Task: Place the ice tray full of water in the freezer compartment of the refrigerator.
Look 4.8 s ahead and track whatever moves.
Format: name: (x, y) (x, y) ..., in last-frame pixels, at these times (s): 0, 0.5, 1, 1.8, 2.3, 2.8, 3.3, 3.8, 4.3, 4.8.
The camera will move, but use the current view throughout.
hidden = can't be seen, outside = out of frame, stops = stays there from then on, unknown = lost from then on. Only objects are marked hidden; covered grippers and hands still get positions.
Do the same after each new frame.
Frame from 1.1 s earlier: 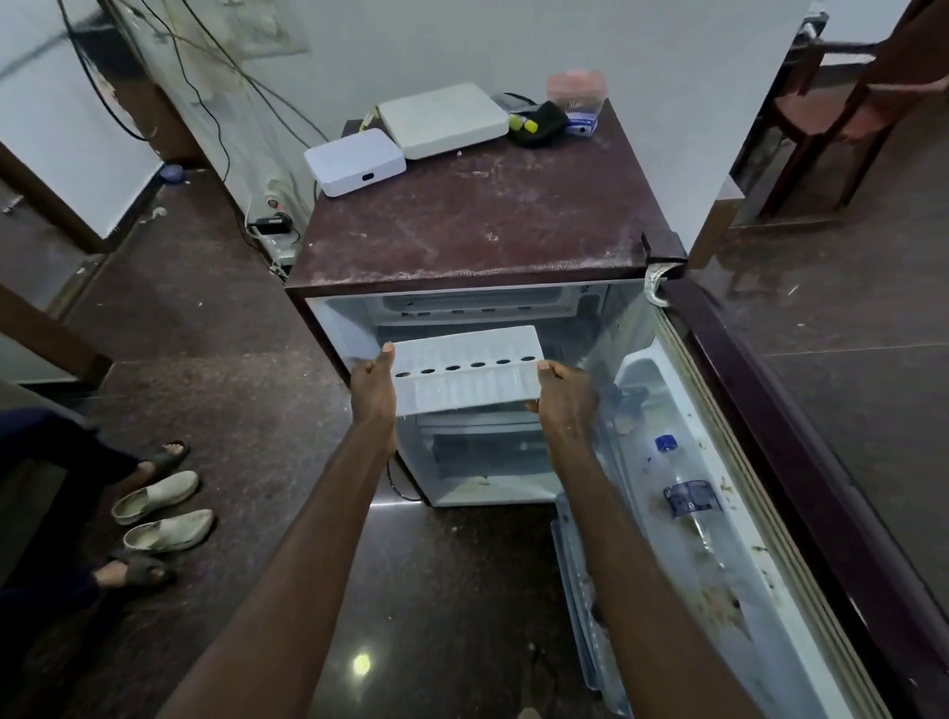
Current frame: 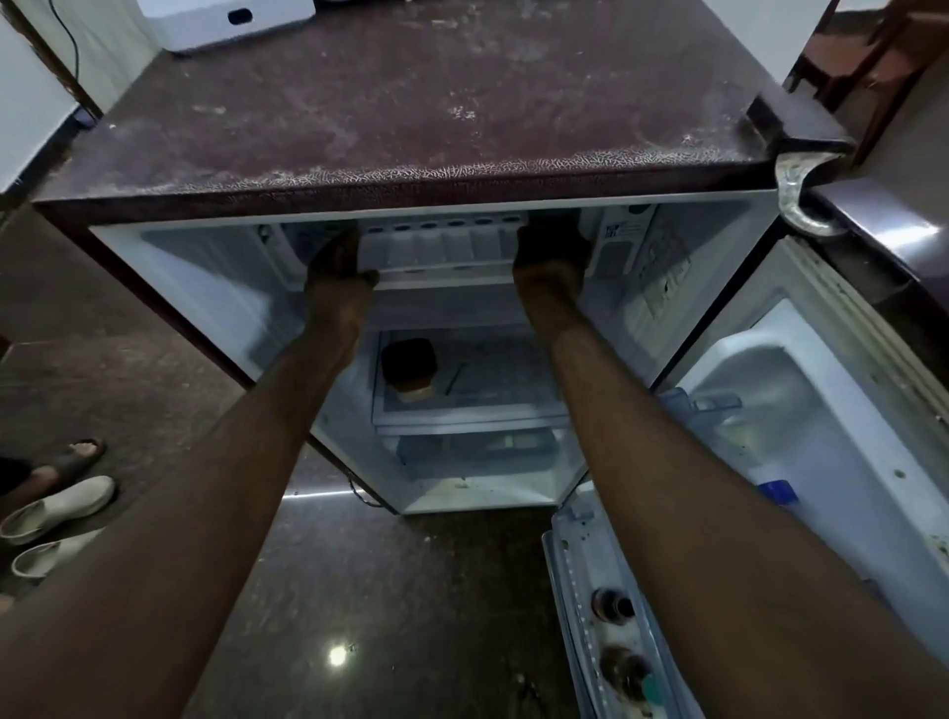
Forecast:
maroon refrigerator door: (801, 474) (801, 474) (801, 474) (801, 474) outside outside outside outside (409, 650) (432, 499)

